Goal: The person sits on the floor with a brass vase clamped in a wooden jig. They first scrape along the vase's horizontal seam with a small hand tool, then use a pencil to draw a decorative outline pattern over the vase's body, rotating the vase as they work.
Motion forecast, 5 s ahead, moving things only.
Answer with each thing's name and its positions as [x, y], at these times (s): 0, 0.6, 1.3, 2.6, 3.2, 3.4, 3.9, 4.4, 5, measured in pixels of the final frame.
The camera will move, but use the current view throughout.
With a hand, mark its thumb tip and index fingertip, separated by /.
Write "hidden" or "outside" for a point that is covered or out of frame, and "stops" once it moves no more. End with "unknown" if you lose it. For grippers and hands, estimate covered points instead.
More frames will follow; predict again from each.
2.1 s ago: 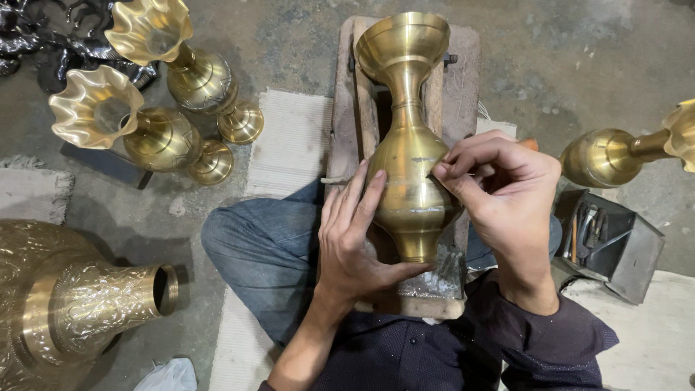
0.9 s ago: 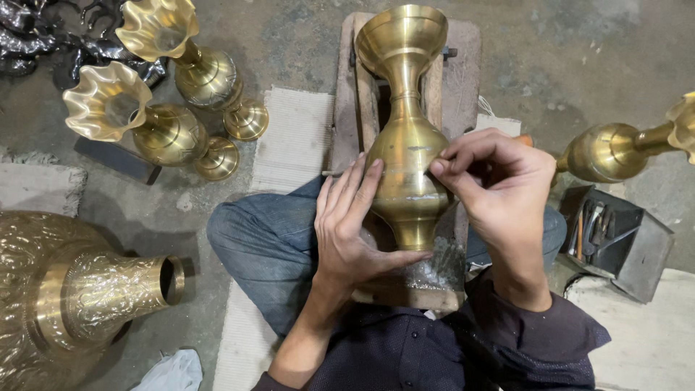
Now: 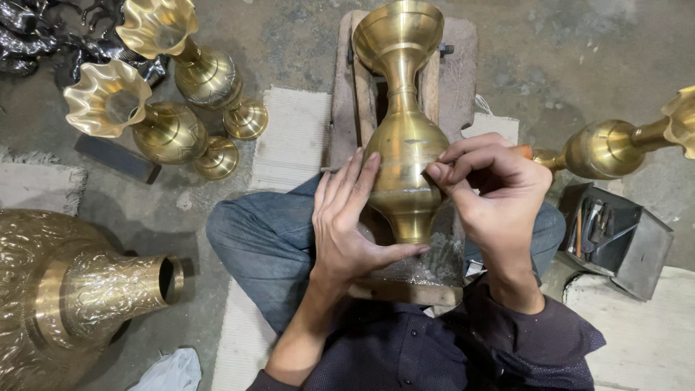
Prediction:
wooden-handled scraper: [502, 156] [492, 174] [491, 178] [487, 184] [483, 192] [484, 197] [484, 199] [482, 203] [488, 201]
left hand: [427, 248]/[373, 152] [424, 250]/[371, 155] [424, 251]/[370, 154] [426, 245]/[372, 150] [428, 246]/[373, 151] [426, 249]/[371, 154] [424, 248]/[369, 151] [422, 248]/[366, 153] [412, 251]/[360, 154]
right hand: [436, 169]/[449, 175] [435, 182]/[447, 190] [433, 183]/[442, 196] [434, 183]/[450, 197] [434, 187]/[447, 203] [434, 193]/[447, 210] [430, 194]/[445, 211] [427, 198]/[440, 214] [463, 206]/[476, 183]

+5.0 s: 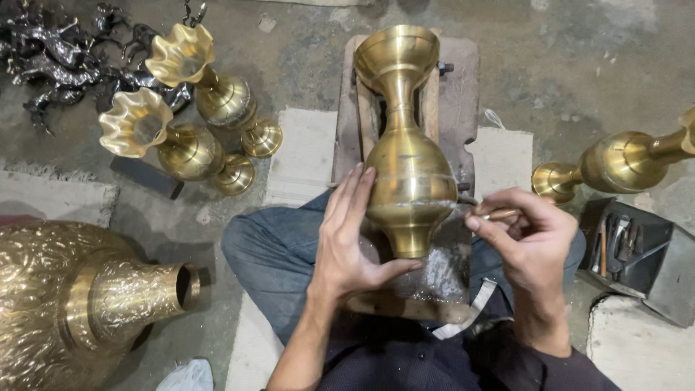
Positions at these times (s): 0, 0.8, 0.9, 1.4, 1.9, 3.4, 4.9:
plain brass vase: [406, 152] [399, 160] [399, 159] [400, 162] [400, 167] [400, 195] [410, 184]
wooden-handled scraper: [497, 215] [473, 219] [461, 224] [492, 109] hidden [482, 333] [490, 278]
left hand: [420, 265]/[366, 169] [407, 265]/[351, 173] [405, 266]/[351, 174] [401, 265]/[349, 178] [394, 269]/[356, 185] [389, 71]/[408, 73] [413, 225]/[414, 214]
right hand: [473, 220]/[484, 197] [442, 242]/[448, 184] [438, 248]/[443, 190] [469, 105]/[475, 69] [410, 53]/[422, 50] [463, 288]/[468, 307] [459, 286]/[457, 265]

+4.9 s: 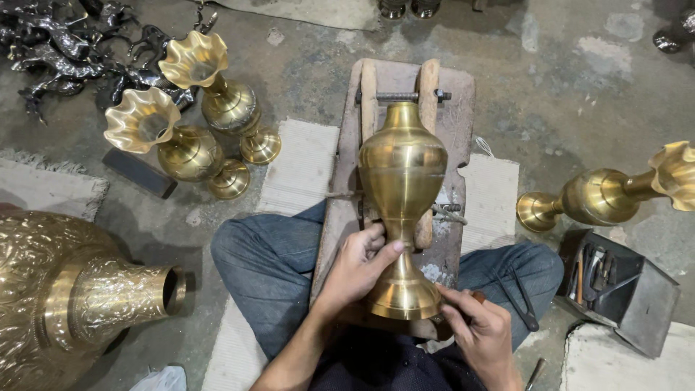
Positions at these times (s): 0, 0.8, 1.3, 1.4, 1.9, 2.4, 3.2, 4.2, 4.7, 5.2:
plain brass vase: [403, 201] [405, 210] [403, 209] [402, 209] [396, 208] [393, 206] [401, 207] [368, 196] [380, 197] [399, 199]
wooden-handled scraper: [475, 299] [465, 304] [464, 303] [466, 305] [472, 314] [470, 309] [479, 311] [566, 333] hidden hidden
left hand: [405, 241]/[405, 230] [412, 259]/[390, 241] [405, 254]/[396, 243] [401, 252]/[400, 243] [396, 249]/[396, 242] [393, 250]/[391, 248] [408, 254]/[400, 243] [368, 233]/[309, 171] [404, 229]/[324, 155] [421, 226]/[345, 153]
right hand: [444, 305]/[444, 284] [439, 321]/[434, 292] [436, 317]/[431, 292] [435, 319]/[434, 294] [428, 323]/[433, 298] [428, 322]/[431, 296] [445, 324]/[442, 297] [550, 339]/[560, 319] [507, 336]/[515, 322] [557, 290]/[562, 288]

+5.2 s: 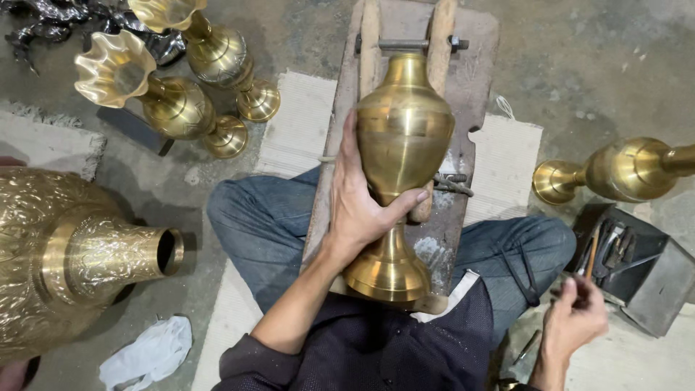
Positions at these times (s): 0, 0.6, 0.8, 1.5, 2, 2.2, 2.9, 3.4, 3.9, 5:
plain brass vase: [401, 165] [410, 164] [405, 165] [393, 154] [408, 151] [412, 152] [397, 151] stops
black metal dividers: [521, 275] [521, 275] [554, 272] [529, 259] [478, 216] [468, 213] [447, 241] [434, 270] [429, 273] [440, 272]
left hand: [423, 194]/[344, 112] [433, 201]/[357, 112] [428, 201]/[352, 112] [383, 165]/[334, 105] [431, 179]/[388, 87] [435, 181]/[392, 95] [370, 209]/[415, 141] [396, 223]/[418, 238] [396, 226]/[413, 242] [410, 225]/[428, 228]
right hand: [566, 265]/[572, 263] [542, 259]/[557, 248] [581, 259]/[569, 246] [511, 269]/[537, 235] [473, 228]/[496, 195] [471, 226]/[492, 192] [470, 247]/[481, 229] [456, 261]/[467, 247] [454, 265]/[463, 251] [458, 268]/[462, 254]

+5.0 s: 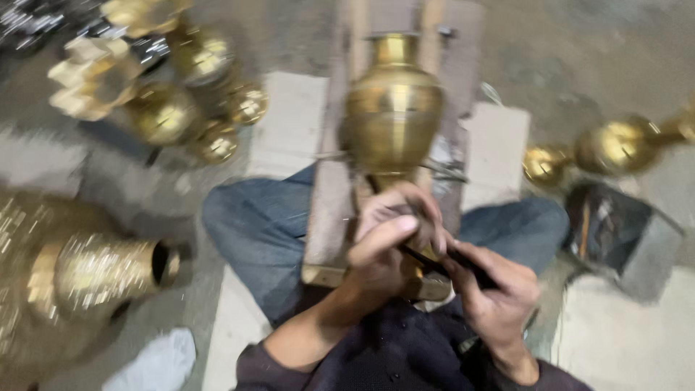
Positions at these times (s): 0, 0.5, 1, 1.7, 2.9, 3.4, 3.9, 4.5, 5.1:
plain brass vase: [392, 139] [338, 145] [327, 137] [394, 148] [394, 148] [394, 148] [414, 145] [411, 144] [425, 143]
black metal dividers: [447, 261] [474, 268] [478, 279] [478, 279] hidden hidden hidden hidden hidden
orange pencil-like marker: [584, 231] [584, 231] [584, 231] [624, 257] [528, 227] [651, 221] [524, 165] [501, 179] [510, 176]
orange marker cap: hidden hidden hidden hidden hidden [355, 158] [353, 111] [346, 133] [359, 134]
left hand: [410, 218]/[428, 219] [302, 167]/[283, 171] [285, 169]/[271, 160] [358, 191]/[347, 192] [451, 264]/[424, 254] [341, 184]/[363, 191] [430, 171]/[361, 99] [420, 182]/[356, 115] [433, 189]/[362, 103]
right hand: [458, 257]/[461, 243] [459, 275]/[465, 259] [532, 251]/[524, 250] [655, 249]/[641, 248] [489, 235]/[484, 231] [646, 227]/[621, 216] [486, 146]/[487, 131] [450, 143]/[455, 143] [460, 136]/[465, 137]

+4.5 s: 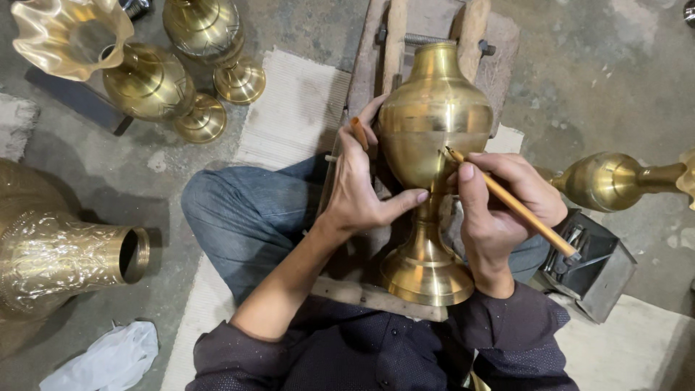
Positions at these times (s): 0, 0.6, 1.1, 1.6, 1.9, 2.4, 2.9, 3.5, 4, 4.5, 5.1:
orange pencil-like marker: [513, 203] [521, 203] [522, 202] [525, 199] [523, 200] [526, 199] [528, 201] [550, 181] [536, 184] [540, 187] [545, 190]
orange marker cap: [359, 133] [370, 134] [376, 134] [377, 133] [378, 132] [378, 133] [376, 132] [371, 133] [366, 134] stops
left hand: [429, 194]/[372, 115] [438, 201]/[378, 102] [443, 202]/[383, 105] [445, 202]/[382, 100] [444, 201]/[384, 103] [444, 202]/[382, 101] [442, 201]/[380, 100] [439, 203]/[379, 100] [432, 203]/[377, 103] [431, 203]/[374, 107] [430, 204]/[374, 109]
right hand: [470, 161]/[473, 160] [481, 155]/[484, 156] [479, 154]/[484, 154] [477, 155]/[485, 155] [472, 155]/[479, 156] [471, 160]/[478, 155] [469, 167]/[476, 162] [491, 149]/[499, 140] [475, 147]/[485, 142] [480, 150]/[490, 145] [484, 154]/[491, 154]

